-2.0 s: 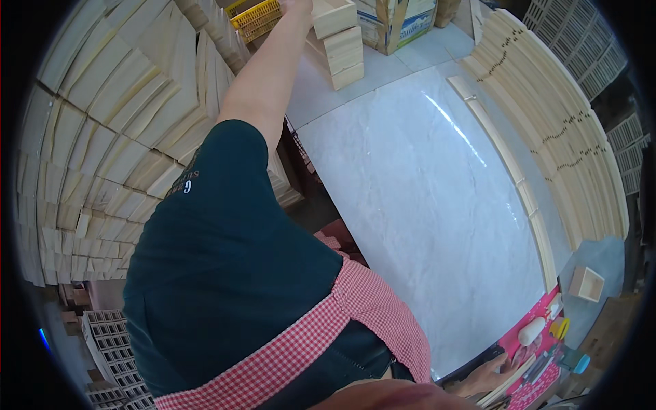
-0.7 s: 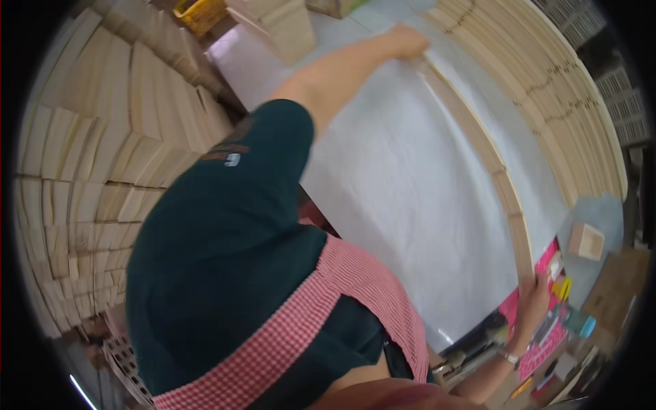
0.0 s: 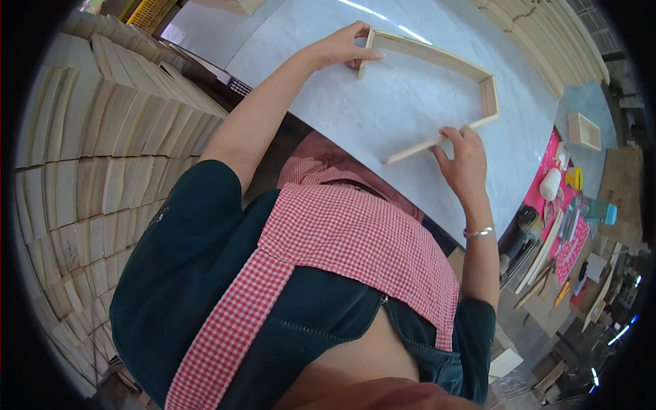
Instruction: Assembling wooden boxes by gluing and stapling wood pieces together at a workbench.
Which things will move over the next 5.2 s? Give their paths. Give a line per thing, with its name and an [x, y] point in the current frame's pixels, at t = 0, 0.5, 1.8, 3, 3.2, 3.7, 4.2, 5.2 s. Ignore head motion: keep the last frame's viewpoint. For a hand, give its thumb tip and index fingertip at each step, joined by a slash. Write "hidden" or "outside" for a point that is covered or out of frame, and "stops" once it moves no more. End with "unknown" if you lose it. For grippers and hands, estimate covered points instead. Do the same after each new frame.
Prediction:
folding wooden box frame: [436, 90] [436, 107] [437, 111] [488, 95] [484, 96] [483, 100] [483, 92] [460, 95]
yellow pneumatic staple gun: [522, 238] [522, 238] [522, 238] [494, 216] [474, 198] [474, 196] [466, 193] [516, 216]
left hand: [378, 59]/[376, 36] [380, 95]/[391, 64] [372, 113]/[389, 62] [432, 119]/[427, 66] [430, 121]/[426, 69] [427, 124]/[425, 75] [429, 102]/[420, 66] [403, 98]/[401, 61]
right hand: [441, 147]/[445, 133] [422, 126]/[433, 124] [399, 125]/[399, 103] [468, 215]/[466, 210] [448, 209]/[461, 199] [433, 221]/[442, 194] [418, 220]/[428, 195] [505, 232]/[523, 226]

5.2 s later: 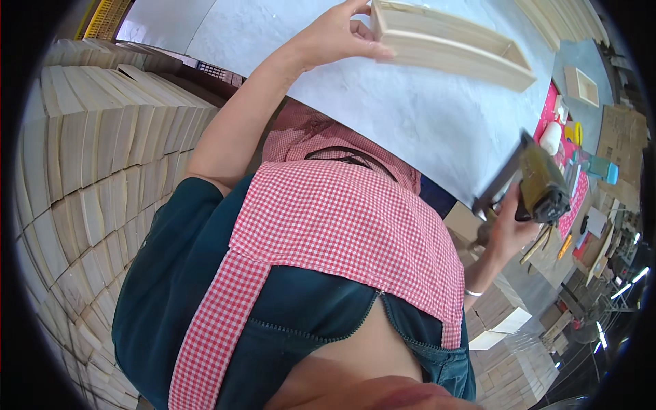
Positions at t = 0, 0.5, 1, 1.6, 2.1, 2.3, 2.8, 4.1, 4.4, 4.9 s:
folding wooden box frame: [451, 46] [416, 56] [422, 52] stops
yellow pneumatic staple gun: [528, 184] [524, 189] [523, 202] stops
white glue bottle with red nozzle: [551, 137] [551, 137] [556, 136] [459, 74] [413, 46] [418, 37] [425, 9] [524, 99] [534, 118] [528, 146]
left hand: [388, 54]/[381, 14] [341, 51]/[354, 5] [403, 101]/[424, 75] [409, 112]/[422, 75] [410, 115]/[418, 78] [410, 116]/[417, 79] [409, 116]/[416, 80] [403, 114]/[414, 77] stops
right hand: [509, 191]/[528, 185] [519, 200]/[532, 200] [546, 131]/[555, 141] [472, 82]/[495, 76] [421, 55]/[453, 41] [422, 47]/[457, 33] [424, 20]/[459, 8] [519, 99]/[543, 105] [531, 115]/[550, 125] [525, 143]/[545, 150]

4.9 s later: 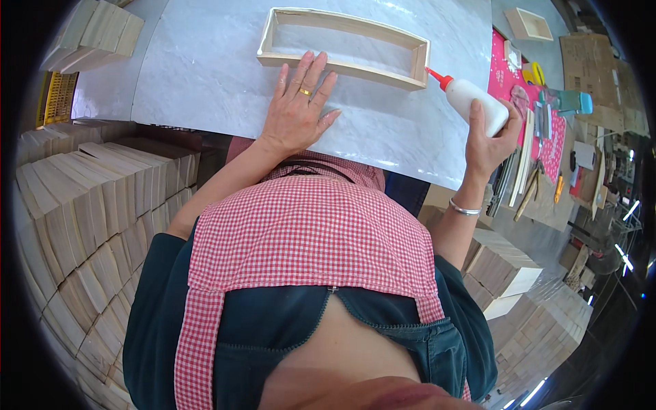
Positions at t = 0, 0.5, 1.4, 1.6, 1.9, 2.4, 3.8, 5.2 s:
white glue bottle with red nozzle: [474, 105] [403, 90] [403, 91] [431, 104] [462, 122] [468, 110] [510, 85] [510, 85]
wide thin wooden panel: hidden hidden hidden hidden hidden hidden [520, 283] [456, 326]
left hand: [335, 111]/[337, 74] [343, 117]/[343, 88] [341, 116]/[337, 93] [340, 116]/[336, 93] [336, 115]/[335, 91] [332, 118]/[330, 95] [316, 111]/[321, 90] [318, 114]/[333, 93]
right hand: [474, 102]/[499, 101] [412, 92]/[440, 80] [401, 91]/[435, 78] [431, 103]/[461, 97] [463, 120]/[487, 119] [471, 108]/[492, 109] [544, 273]/[537, 278] [454, 317]/[442, 320]

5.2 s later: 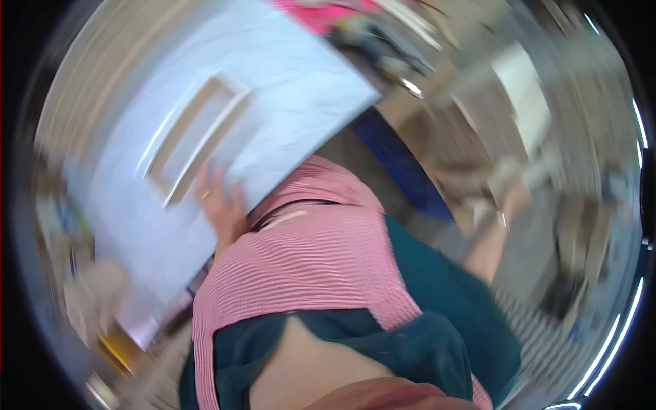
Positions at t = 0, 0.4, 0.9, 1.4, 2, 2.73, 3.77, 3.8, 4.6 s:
wide thin wooden panel: [528, 174] [287, 1] [181, 151] [182, 152] [189, 142] [192, 139] [202, 155] stops
narrow wooden slat: hidden hidden hidden hidden hidden hidden [400, 4] [396, 1] [168, 134]
left hand: [236, 185]/[224, 166] [201, 207]/[189, 206] [176, 199]/[164, 198] [175, 201]/[167, 201] [174, 204]/[166, 204] [175, 208]/[168, 206] [167, 233]/[152, 228] [165, 225]/[149, 219] [144, 185]/[141, 177]
right hand: [518, 170]/[515, 183] [374, 61]/[368, 17] [230, 103]/[194, 99] [232, 105]/[200, 105] [254, 89]/[240, 75] [261, 87]/[264, 85] [420, 20]/[425, 22] [417, 16]/[420, 18] [213, 77]/[209, 75]

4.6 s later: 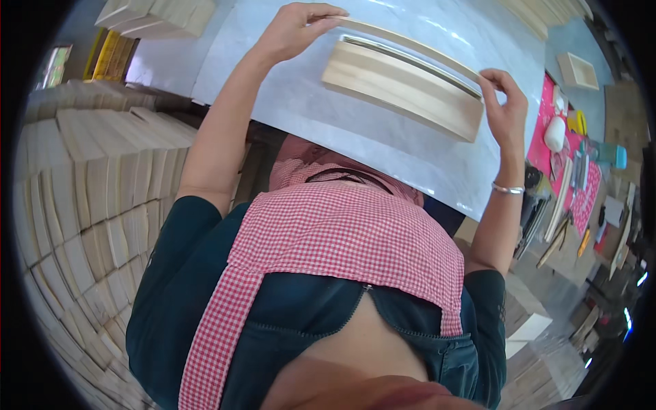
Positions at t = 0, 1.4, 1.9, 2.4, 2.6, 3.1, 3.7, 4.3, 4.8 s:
folding wooden box frame: [400, 102] [400, 102] [400, 102] [407, 96] [405, 96] [410, 95] [408, 91] [403, 93] [401, 95]
narrow wooden slat: [413, 44] [410, 54] [407, 57] [409, 59] [407, 60] [409, 61] [407, 60] [412, 59] [413, 62]
left hand: [340, 26]/[345, 18] [345, 27]/[342, 27] [329, 33]/[332, 32] [323, 46]/[326, 41] [321, 48]/[324, 43] [429, 126]/[445, 91] [434, 128]/[459, 92] [439, 128]/[464, 85] [441, 128]/[464, 87]
right hand: [484, 82]/[483, 76] [478, 85]/[476, 83] [486, 97]/[486, 90] [480, 111]/[482, 104] [479, 110]/[481, 104] [475, 112]/[479, 104] [470, 111]/[475, 104] [471, 127]/[473, 121] [476, 138]/[481, 133]

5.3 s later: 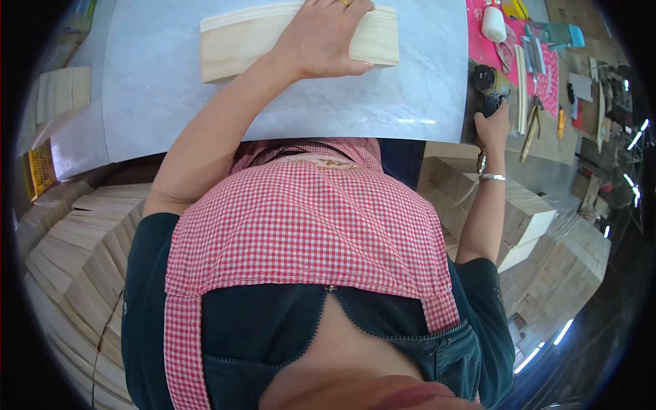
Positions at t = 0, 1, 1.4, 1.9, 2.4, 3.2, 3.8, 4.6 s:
yellow pneumatic staple gun: [489, 97] [458, 97] [461, 76] [497, 117] [523, 124] [529, 131] [526, 175] [528, 150]
left hand: [367, 60]/[372, 6] [373, 65]/[368, 21] [375, 64]/[371, 15] [448, 147]/[451, 139] [432, 175]/[417, 176] [487, 159]/[500, 137] [488, 199]/[496, 191] [441, 184]/[443, 159]
right hand: [484, 109]/[498, 106] [441, 109]/[448, 116] [445, 89]/[451, 101] [479, 122]/[472, 134] [523, 122]/[510, 129] [525, 130]/[513, 134] [518, 167]/[515, 167] [540, 155]/[529, 152]

